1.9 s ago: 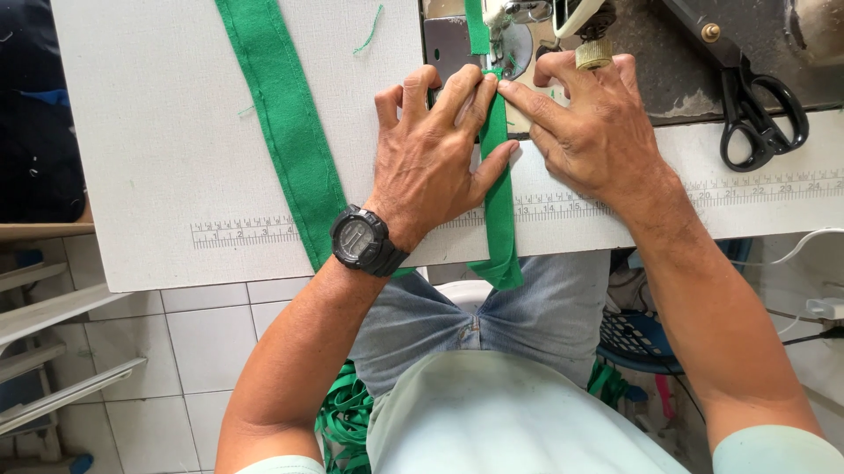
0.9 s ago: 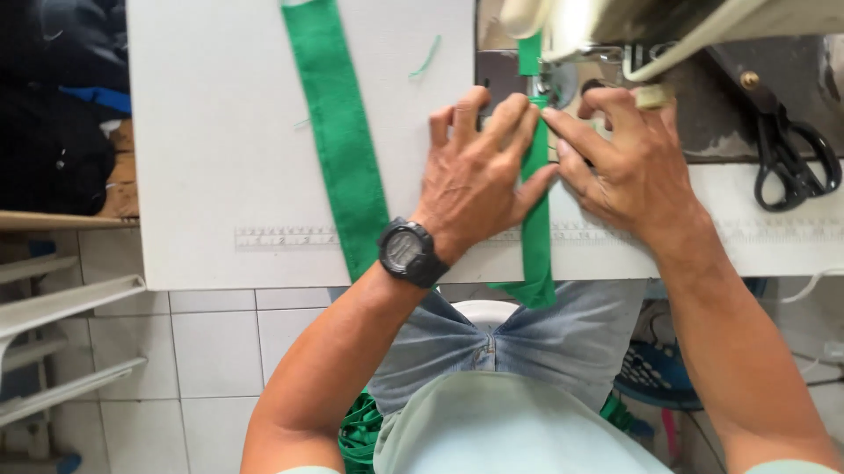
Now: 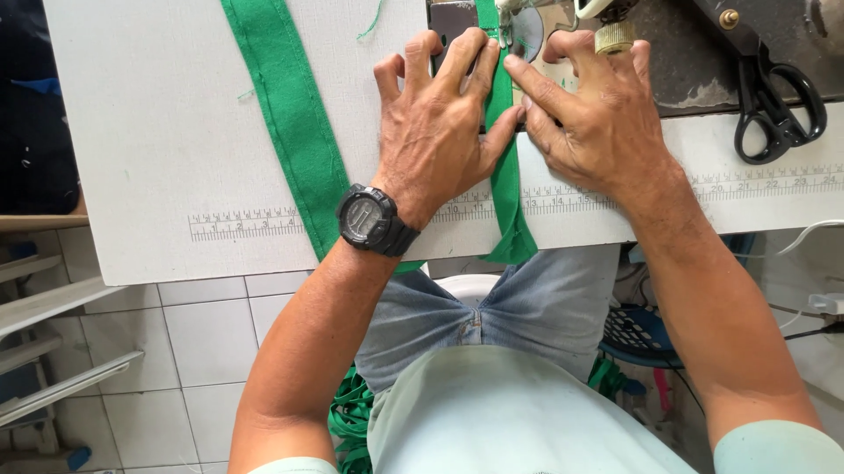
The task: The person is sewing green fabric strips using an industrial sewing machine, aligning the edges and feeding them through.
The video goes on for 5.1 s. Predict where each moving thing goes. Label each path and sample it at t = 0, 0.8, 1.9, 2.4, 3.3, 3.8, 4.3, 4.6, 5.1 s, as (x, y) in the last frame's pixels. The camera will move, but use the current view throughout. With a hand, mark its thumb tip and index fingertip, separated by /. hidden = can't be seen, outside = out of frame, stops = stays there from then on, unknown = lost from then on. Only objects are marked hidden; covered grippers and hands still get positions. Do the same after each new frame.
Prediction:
green fabric strip, partly folded: (513, 234) (512, 235) (544, 226) (544, 226) (491, 240) (494, 239) (512, 298) (502, 289) (496, 303)
right hand: (530, 100)/(511, 62) (529, 99)/(510, 65) (579, 149)/(597, 112) (571, 138)/(588, 104) (561, 297)/(571, 303) (516, 271)/(530, 244) (522, 304)/(530, 275) (525, 308)/(520, 287) (526, 307)/(522, 293)

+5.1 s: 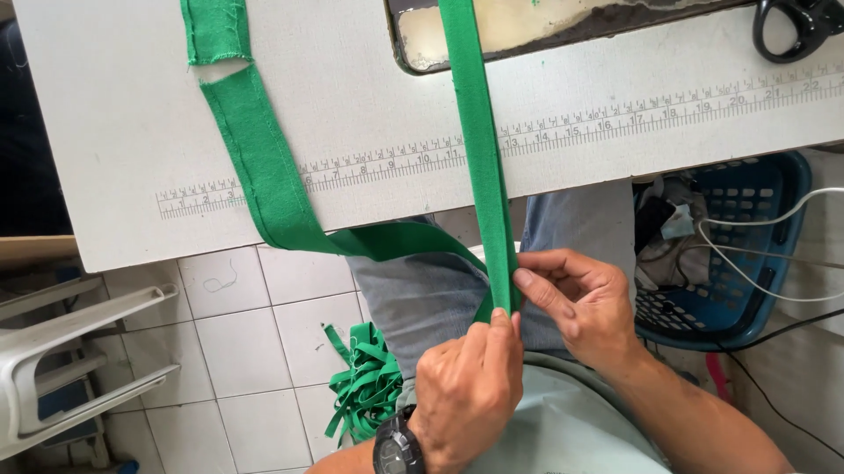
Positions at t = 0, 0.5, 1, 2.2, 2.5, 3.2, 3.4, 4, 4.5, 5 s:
green fabric strip, partly folded: (502, 290) (499, 287) (509, 276) (506, 322) (509, 321) (515, 313) (516, 314) (515, 314) (521, 293) (514, 265)
left hand: (518, 321)/(503, 315) (513, 310)/(506, 320) (515, 312)/(491, 315) (392, 120)/(446, 39) (438, 118)/(463, 96) (457, 16)/outside (480, 70)/(461, 2) (489, 102)/(471, 64) (479, 86)/(466, 41) (466, 96)/(456, 69)
right hand: (518, 280)/(513, 265) (525, 277)/(509, 269) (518, 277)/(517, 281) (501, 239)/(490, 239) (500, 236)/(497, 239) (496, 232)/(497, 239) (498, 233)/(497, 238) (496, 234)/(489, 231) (488, 199)/(484, 186) (493, 179)/(480, 172)

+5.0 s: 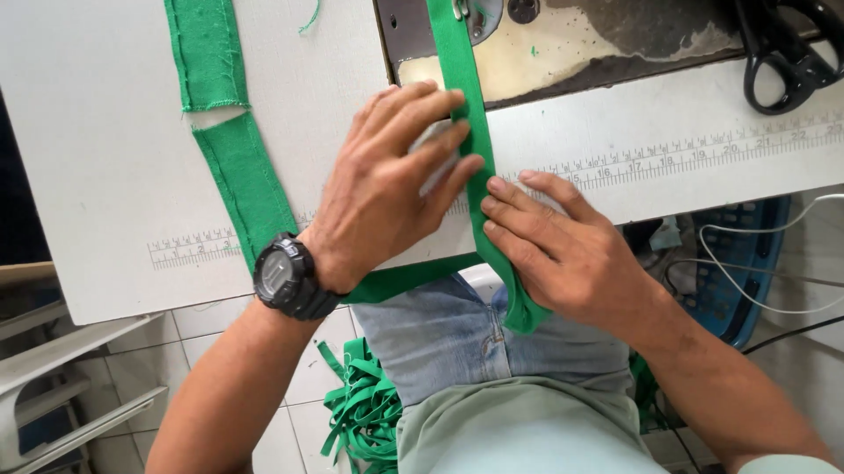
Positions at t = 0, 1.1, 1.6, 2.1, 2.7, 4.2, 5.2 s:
green fabric strip, partly folded: (514, 296) (498, 252) (499, 250) (494, 252) (479, 240) (496, 217) (506, 328)
left hand: (472, 154)/(462, 128) (454, 98)/(456, 98) (453, 116)/(463, 105) (498, 176)/(478, 129) (492, 171)/(470, 145) (472, 51)/(428, 19) (518, 363)/(489, 366)
right hand: (500, 235)/(487, 227) (505, 240)/(497, 240) (505, 243)/(499, 241) (495, 242)/(489, 239) (488, 247)/(480, 235) (480, 111)/(464, 113) (516, 342)/(525, 349)

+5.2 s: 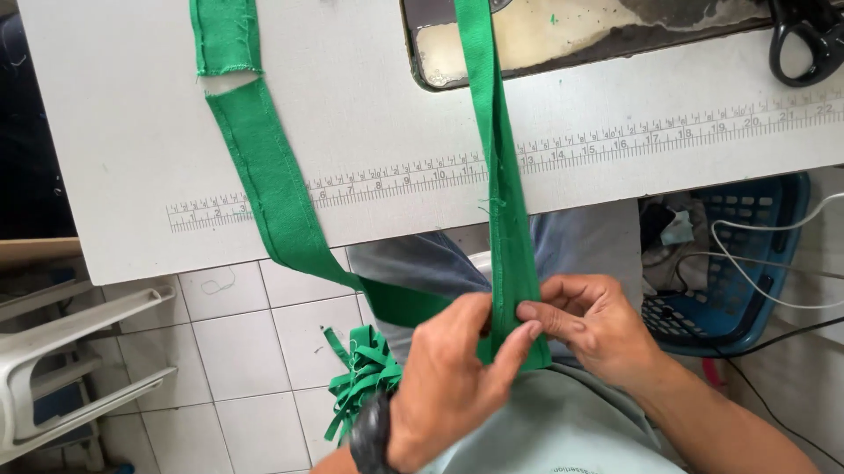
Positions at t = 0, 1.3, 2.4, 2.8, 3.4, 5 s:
green fabric strip, partly folded: (517, 296) (520, 310) (516, 266) (520, 271) stops
left hand: (528, 325)/(500, 329) (522, 344)/(517, 335) (529, 280)/(521, 282) (535, 288)/(533, 295) (531, 293)/(511, 309) (499, 218)/(472, 212)
right hand: (526, 313)/(534, 321) (534, 306)/(523, 304) (521, 292)/(523, 295) (527, 310)/(534, 305) (573, 256)/(563, 229) (529, 255)/(511, 249)

